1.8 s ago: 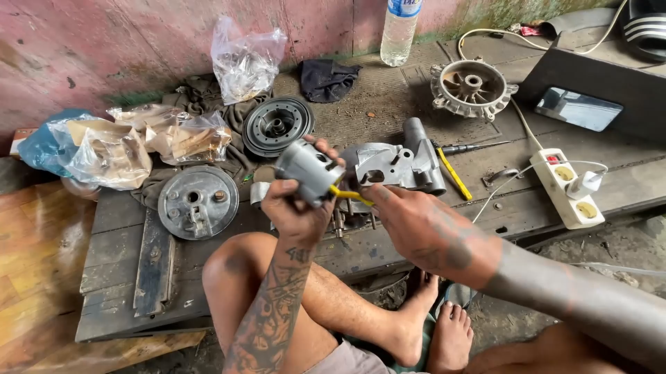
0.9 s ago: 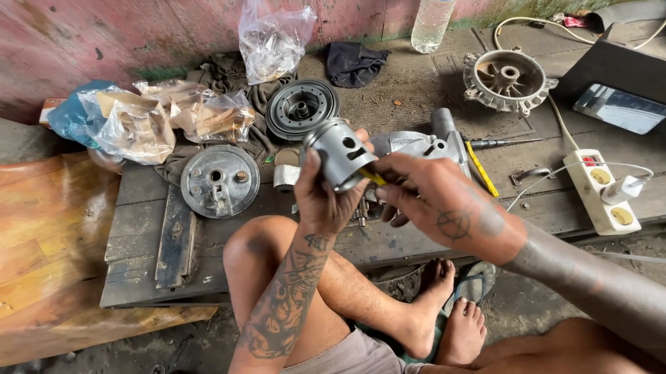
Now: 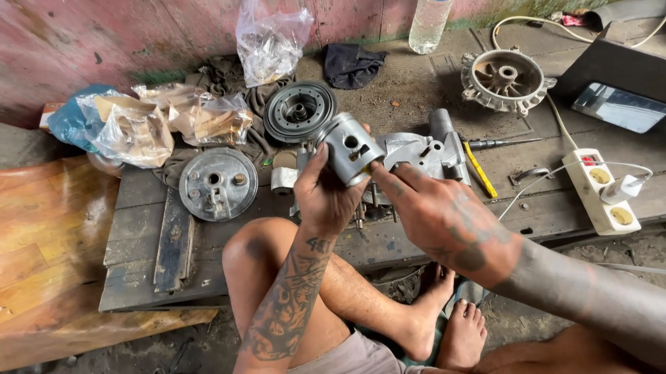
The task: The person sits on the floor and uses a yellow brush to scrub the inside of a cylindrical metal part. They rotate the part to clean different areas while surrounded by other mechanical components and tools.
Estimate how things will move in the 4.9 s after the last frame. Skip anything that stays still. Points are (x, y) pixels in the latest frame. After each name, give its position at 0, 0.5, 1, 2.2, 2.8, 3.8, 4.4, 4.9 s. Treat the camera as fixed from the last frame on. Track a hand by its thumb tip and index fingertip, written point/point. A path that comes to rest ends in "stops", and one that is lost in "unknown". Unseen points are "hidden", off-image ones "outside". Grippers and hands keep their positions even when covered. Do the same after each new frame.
silver metal piston: (349, 149) (335, 151) (324, 160) (320, 157) (318, 154) (329, 160) (332, 146) (322, 159)
yellow brush with dark bristles: (367, 168) (355, 172) (367, 190) (365, 181) (369, 187) (367, 189) (370, 173) (371, 187)
left hand: (325, 146)/(346, 120) (307, 145)/(337, 122) (308, 161)/(328, 127) (297, 161)/(329, 126) (292, 159)/(313, 116) (299, 157)/(333, 135) (305, 159)/(335, 115) (290, 153)/(323, 129)
right hand: (410, 199)/(369, 165) (392, 200)/(363, 170) (375, 208)/(363, 190) (373, 200)/(363, 183) (382, 204)/(371, 196) (378, 204)/(364, 185) (387, 192)/(386, 182) (382, 204)/(374, 196)

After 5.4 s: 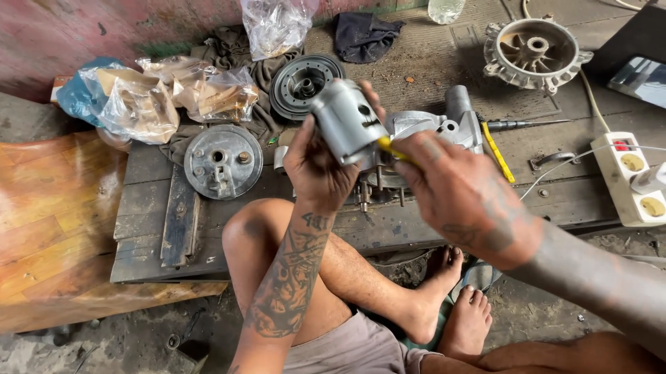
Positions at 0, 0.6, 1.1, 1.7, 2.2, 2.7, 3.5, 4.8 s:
silver metal piston: (348, 122) (339, 131) (335, 125) (329, 125) (308, 137) (322, 144) (326, 132) (306, 143)
yellow brush with dark bristles: (393, 150) (366, 161) (380, 144) (371, 164) (367, 167) (369, 175) (358, 150) (375, 177)
left hand: (311, 120)/(345, 79) (314, 120)/(339, 93) (305, 115)/(336, 94) (297, 121)/(322, 92) (266, 126)/(305, 93) (295, 136)/(312, 96) (299, 131)/(314, 98) (276, 144)/(292, 99)
right hand: (398, 167)/(391, 153) (382, 187)/(377, 172) (416, 172)/(395, 150) (396, 187)/(388, 177) (387, 184)/(377, 170) (380, 190)/(378, 186) (377, 166)/(368, 152) (393, 187)/(390, 191)

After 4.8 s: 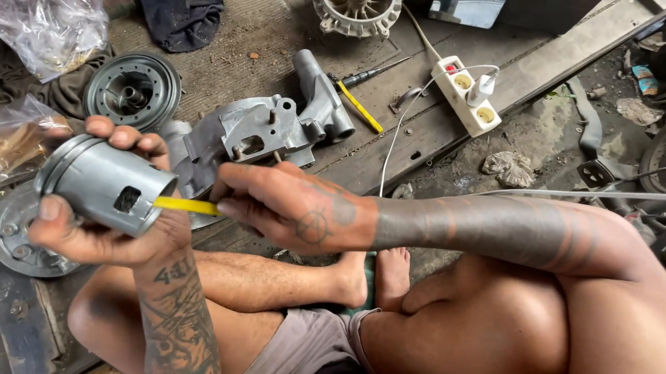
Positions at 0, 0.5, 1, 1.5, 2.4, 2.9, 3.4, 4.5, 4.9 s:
silver metal piston: (106, 186) (135, 192) (133, 187) (138, 178) (113, 176) (132, 166) (152, 139) (169, 159) (160, 161)
yellow brush with dark bristles: (194, 206) (201, 202) (200, 190) (206, 179) (199, 194) (194, 174) (179, 167) (203, 173) (221, 159)
left hand: (51, 208)/(57, 138) (103, 216)/(75, 152) (101, 205)/(78, 148) (101, 192)/(74, 135) (66, 186)/(72, 138) (104, 183)/(77, 143) (113, 148)/(107, 128) (118, 144)/(157, 114) (84, 153)/(144, 129)
right hand: (219, 209)/(223, 211) (208, 199)/(212, 208) (214, 200)/(204, 183) (226, 192)/(222, 185) (226, 207)/(219, 203) (235, 173)/(188, 167) (245, 176)/(190, 167) (273, 179)/(214, 171) (279, 159)/(234, 141)

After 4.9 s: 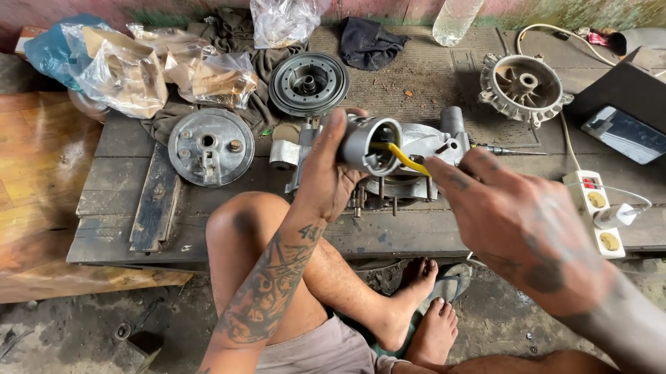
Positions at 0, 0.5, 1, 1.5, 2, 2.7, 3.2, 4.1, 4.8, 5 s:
silver metal piston: (368, 144) (376, 149) (387, 157) (369, 146) (381, 153) (377, 162) (376, 159) (383, 155) (396, 160) (388, 155)
yellow brush with dark bristles: (412, 164) (428, 159) (412, 179) (437, 171) (485, 138) (504, 134) (520, 104) (468, 143) (463, 144) (477, 139)
left hand: (336, 117)/(366, 118) (351, 117)/(371, 117) (371, 123)/(386, 130) (342, 117)/(363, 119) (359, 129)/(376, 128) (356, 122)/(378, 138) (359, 134)/(373, 131) (392, 180)/(370, 111) (399, 195)/(379, 108) (390, 185)/(367, 101)
right hand: (463, 186)/(429, 156) (471, 177)/(443, 151) (459, 195)/(429, 174) (478, 199)/(465, 172) (536, 131)/(506, 121) (528, 128)/(526, 100) (578, 102)/(548, 92) (508, 147)/(499, 134) (501, 145)/(491, 131) (517, 144)/(508, 131)

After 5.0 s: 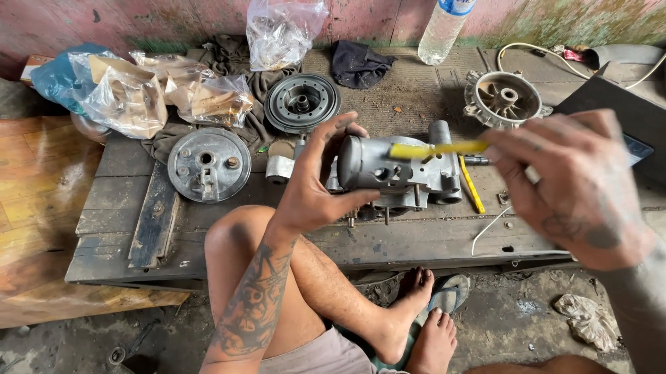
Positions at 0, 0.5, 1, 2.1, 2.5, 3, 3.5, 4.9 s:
silver metal piston: (375, 164) (371, 169) (352, 184) (360, 171) (371, 178) (361, 163) (357, 158) (357, 174)
yellow brush with dark bristles: (456, 148) (455, 164) (459, 170) (405, 197) (426, 173) (427, 189) (436, 185) (442, 164)
left hand: (378, 191)/(354, 115) (352, 185)/(361, 141) (335, 200)/(352, 143) (346, 165)/(367, 127) (355, 166)/(377, 139) (344, 159)/(352, 128) (338, 156)/(342, 123) (348, 165)/(375, 135)
right hand: (492, 151)/(483, 139) (484, 166)/(483, 150) (503, 167)/(489, 155) (440, 199)/(429, 193) (465, 180)/(457, 166) (455, 193)/(450, 179) (466, 185)/(455, 171) (466, 170)/(460, 154)

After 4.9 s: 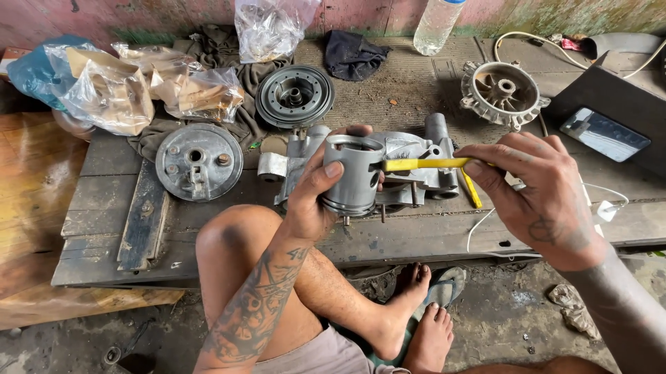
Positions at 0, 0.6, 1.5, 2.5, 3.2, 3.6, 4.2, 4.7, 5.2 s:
silver metal piston: (351, 176) (357, 176) (347, 172) (354, 176) (346, 169) (355, 177) (380, 198) (389, 200) (387, 199)
yellow brush with dark bristles: (439, 163) (441, 163) (450, 163) (455, 180) (449, 181) (443, 173) (454, 180) (451, 178) (437, 186)
left hand: (340, 166)/(369, 133) (347, 166)/(374, 134) (331, 154)/(345, 138) (349, 160)/(375, 129) (332, 157)/(362, 127) (331, 160)/(368, 141) (387, 227)/(384, 173) (410, 234)/(401, 183) (410, 230)/(402, 187)
right hand: (464, 169)/(457, 152) (467, 166)/(463, 149) (476, 170)/(471, 153) (469, 171)/(480, 163) (474, 190)/(476, 178) (470, 180)/(469, 165) (468, 180)/(471, 163) (462, 173)/(464, 162) (439, 193)/(440, 172)

